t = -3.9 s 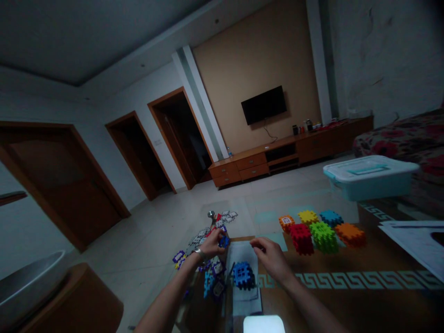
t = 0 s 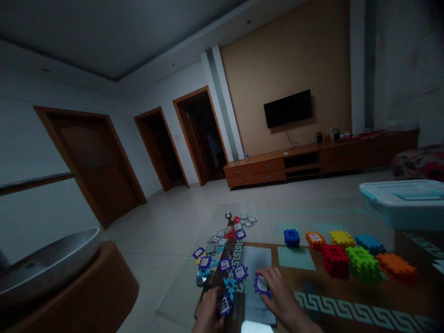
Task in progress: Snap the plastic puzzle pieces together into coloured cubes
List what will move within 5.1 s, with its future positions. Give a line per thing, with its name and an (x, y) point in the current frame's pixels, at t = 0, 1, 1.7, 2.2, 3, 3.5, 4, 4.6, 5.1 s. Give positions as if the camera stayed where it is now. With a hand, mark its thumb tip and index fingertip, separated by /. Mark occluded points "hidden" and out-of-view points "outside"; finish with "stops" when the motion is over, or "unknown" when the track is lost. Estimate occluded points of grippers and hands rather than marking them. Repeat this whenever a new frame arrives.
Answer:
purple puzzle piece stack: (262, 285) (257, 300) (257, 305) (261, 299) (259, 294) stops
purple window puzzle piece: (240, 273) (240, 273) (252, 280) hidden hidden hidden hidden hidden hidden
purple window puzzle piece: (241, 234) (241, 234) (241, 234) (241, 234) (240, 233) (275, 278) (271, 275) hidden hidden
purple window puzzle piece: (205, 262) (205, 262) (205, 262) (205, 262) (221, 264) (232, 265) hidden hidden hidden
right hand: (269, 300)/(257, 279) (262, 316)/(252, 294) (255, 291)/(249, 274) (275, 285)/(269, 277) (242, 244)/(237, 237) (283, 288)/(274, 282) (275, 287)/(267, 272) (267, 289)/(259, 274) (285, 285)/(276, 279)

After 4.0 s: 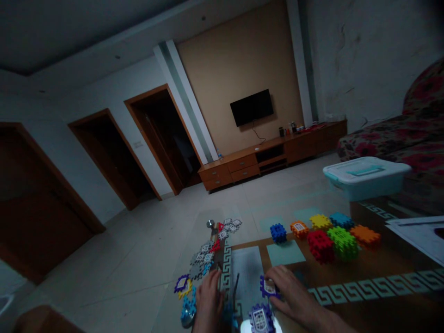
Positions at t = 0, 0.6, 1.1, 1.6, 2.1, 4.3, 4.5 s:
purple puzzle piece stack: (261, 319) (261, 319) (261, 319) (266, 317) (266, 311) (288, 256) (288, 256)
left hand: (217, 294)/(220, 273) (181, 289)/(185, 280) (217, 290)/(222, 271) (255, 321)/(261, 294) (252, 320)/(256, 290) (209, 299)/(205, 282) (181, 300)/(177, 292)
right hand: (276, 302)/(264, 287) (269, 309)/(256, 293) (286, 297)/(276, 292) (290, 292)/(278, 287) (287, 316)/(269, 290) unknown

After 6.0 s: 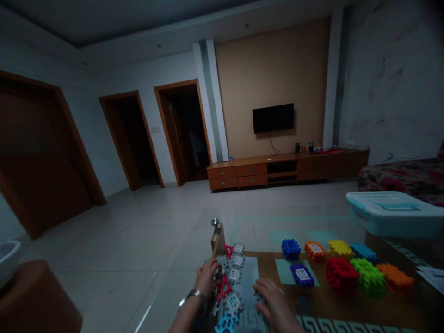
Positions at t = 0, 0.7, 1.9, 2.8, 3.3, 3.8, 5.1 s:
grey puzzle piece stack: hidden (278, 328) (273, 326) (281, 330) (276, 326) (276, 326) (276, 318)
grey window puzzle piece: (239, 249) (239, 249) (239, 249) (239, 249) (239, 249) (255, 256) (266, 259)
red triangular puzzle piece: (228, 251) (228, 251) (228, 251) (228, 251) (228, 251) (243, 256) (254, 258)
right hand: (264, 310)/(252, 288) outside/(282, 287) outside/(274, 299) (315, 328)/(286, 282) (253, 269)/(239, 267) (258, 287)/(253, 268) outside/(283, 307)

